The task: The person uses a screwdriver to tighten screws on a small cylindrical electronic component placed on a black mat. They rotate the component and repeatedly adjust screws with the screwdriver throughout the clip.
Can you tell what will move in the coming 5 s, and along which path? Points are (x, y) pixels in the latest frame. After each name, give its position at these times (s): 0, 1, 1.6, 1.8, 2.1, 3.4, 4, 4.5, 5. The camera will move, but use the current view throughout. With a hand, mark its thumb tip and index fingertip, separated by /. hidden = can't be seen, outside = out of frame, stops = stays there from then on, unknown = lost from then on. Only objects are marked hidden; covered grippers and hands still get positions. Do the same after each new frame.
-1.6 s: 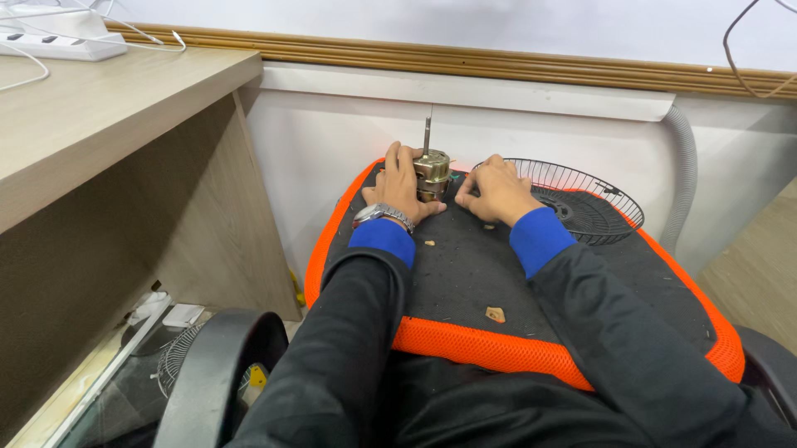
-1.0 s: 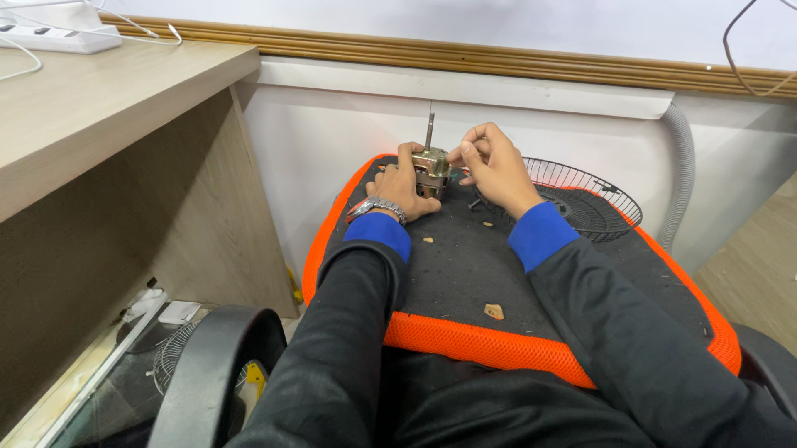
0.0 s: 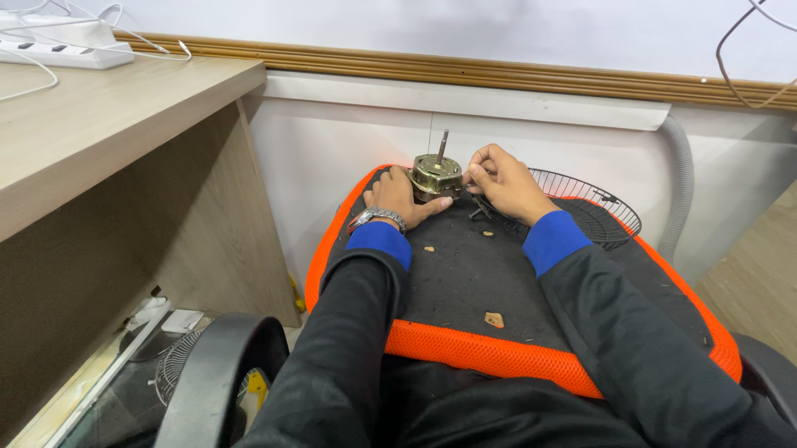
cylindrical metal fan motor: (436, 178) (439, 184) (437, 182) (441, 182) (445, 185) (451, 187) (450, 186) (448, 184) (438, 180)
long silver screw: (466, 185) hidden hidden hidden (464, 173) hidden hidden hidden (470, 169)
left hand: (451, 207)/(401, 174) (424, 160)/(400, 176) (460, 212)/(418, 151) (465, 210)/(435, 152) (461, 215)/(445, 159) (469, 214)/(454, 169) (470, 213)/(453, 169) (468, 209)/(448, 165) (464, 201)/(443, 162)
right hand: (473, 167)/(472, 169) (468, 160)/(466, 163) (466, 159)/(464, 160) (466, 160)/(464, 161) (468, 157)/(465, 158) (467, 177)/(468, 173) (465, 184)/(464, 179) (458, 178)/(465, 171) (452, 174)/(450, 164)

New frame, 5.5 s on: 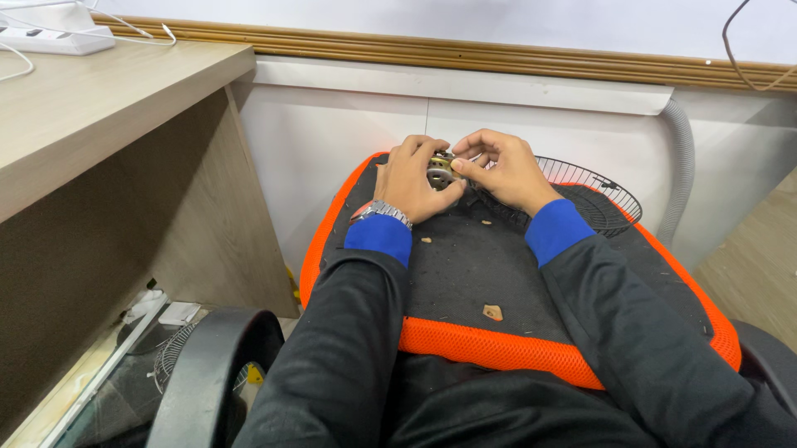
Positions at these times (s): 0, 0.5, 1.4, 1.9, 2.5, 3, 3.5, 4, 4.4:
long silver screw: hidden hidden hidden (464, 203) (462, 204) (458, 186) (454, 167) (449, 149) (445, 154)
left hand: (463, 187)/(445, 146) (454, 187)/(437, 146) (421, 157)/(415, 140) (417, 159)/(417, 148) stops
right hand: (454, 165)/(456, 150) (441, 157)/(451, 146) (473, 201)/(465, 181) (483, 175)/(488, 171) (470, 208)/(465, 199) (463, 211)/(471, 206) (460, 161)/(471, 166) (462, 149)/(455, 138) (455, 157)/(452, 148)

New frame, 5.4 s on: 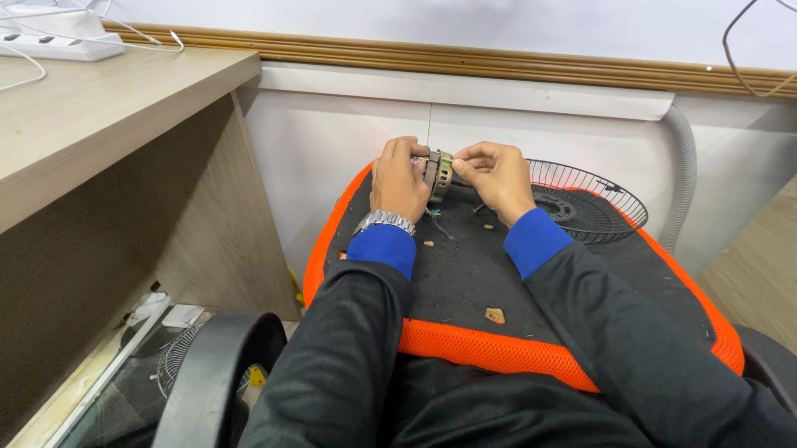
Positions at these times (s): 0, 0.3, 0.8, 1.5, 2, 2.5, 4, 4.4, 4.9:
cylindrical metal fan motor: (437, 174) (438, 175) (437, 176) (435, 175) (429, 174) (432, 170) (430, 167) (429, 166) (413, 160)
black and red screwdriver: hidden hidden hidden hidden hidden hidden (495, 187) (536, 147) (533, 113)
left hand: (419, 167)/(422, 151) (421, 167)/(423, 153) (419, 167)/(422, 154) (419, 165)/(419, 145) (416, 165)/(411, 148) (438, 172)/(418, 154) (444, 183)/(411, 148) (442, 181)/(410, 147) (429, 167)/(390, 146)
right hand: (457, 166)/(459, 160) (457, 164)/(460, 159) (450, 161)/(450, 153) (451, 164)/(452, 156) (447, 163)/(448, 147) (455, 161)/(455, 154) (491, 202)/(507, 191) (529, 134)/(532, 137) (549, 104)/(577, 93)

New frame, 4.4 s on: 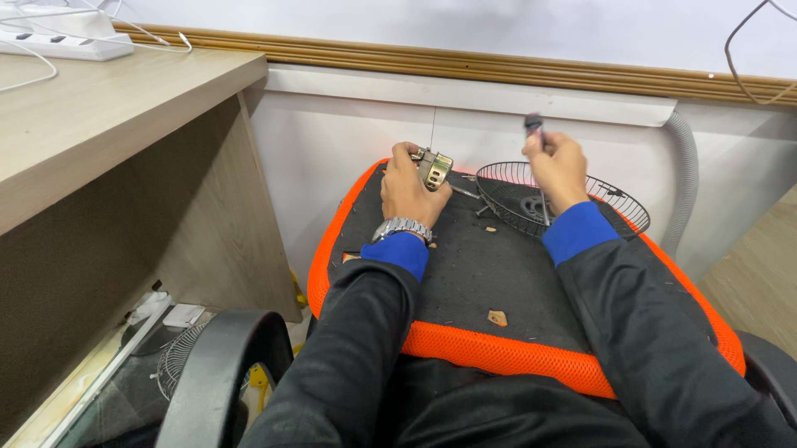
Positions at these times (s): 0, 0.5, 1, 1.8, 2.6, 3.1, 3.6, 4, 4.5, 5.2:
cylindrical metal fan motor: (432, 169) (416, 162) (410, 162) (409, 162) (409, 162) (409, 162) (409, 162) (410, 162) (429, 169) (431, 167)
black and red screwdriver: (538, 152) (535, 118) (502, 128) (491, 140) (487, 143) (486, 135) (486, 135) (488, 130) (516, 137) (500, 146)
left hand: (444, 184)/(413, 150) (432, 170)/(393, 149) (427, 170)/(384, 151) (430, 168)/(384, 151) (430, 168)/(383, 150) (430, 169)/(383, 150) (429, 170)/(383, 150) (430, 169)/(386, 150) (444, 175)/(415, 150) (453, 176)/(423, 150)
right hand: (531, 139)/(534, 142) (552, 109)/(579, 98) (513, 120)/(560, 94) (505, 136)/(541, 122) (507, 132)/(531, 124) (512, 122)/(530, 109) (523, 122)/(530, 103) (519, 115)/(533, 96) (530, 121)/(561, 106) (529, 135)/(537, 136)

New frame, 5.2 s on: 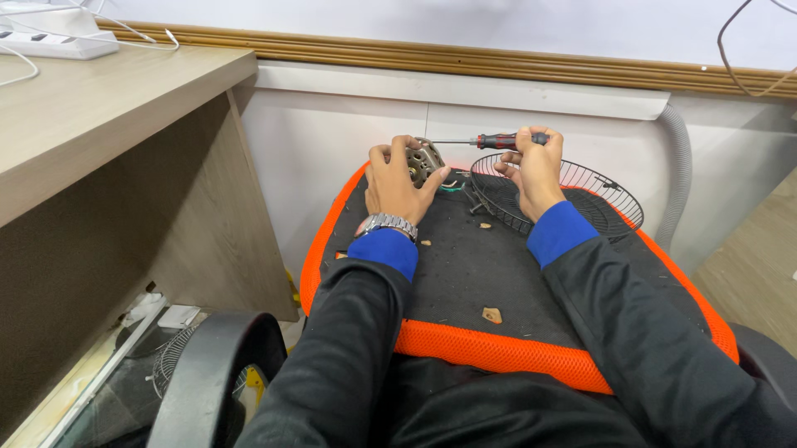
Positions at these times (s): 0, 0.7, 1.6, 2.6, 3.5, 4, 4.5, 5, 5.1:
cylindrical metal fan motor: (423, 164) (428, 164) (431, 167) (428, 180) stops
black and red screwdriver: (493, 142) (502, 145) (503, 143) (525, 169) (487, 215) (490, 218) stops
left hand: (446, 173)/(415, 146) (433, 164)/(417, 143) (431, 151)/(413, 146) (422, 165)/(412, 155) (419, 171)/(408, 164) stops
right hand: (522, 131)/(530, 131) (537, 133)/(542, 133) (537, 131)/(541, 131) (538, 103)/(517, 107) (442, 179)/(449, 161) (445, 179)/(455, 170) (444, 179)/(446, 180) stops

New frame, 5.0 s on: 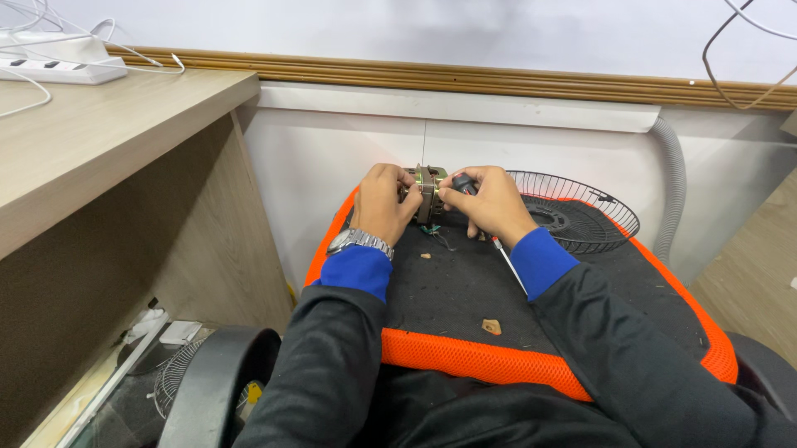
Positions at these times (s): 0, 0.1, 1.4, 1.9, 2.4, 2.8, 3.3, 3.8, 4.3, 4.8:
left hand: (416, 188)/(407, 184) (415, 188)/(407, 184) (400, 171)/(393, 171) (411, 179)/(404, 175) (412, 182)/(410, 175) (415, 187)/(414, 176) (415, 188)/(413, 173) (416, 188)/(407, 182) stops

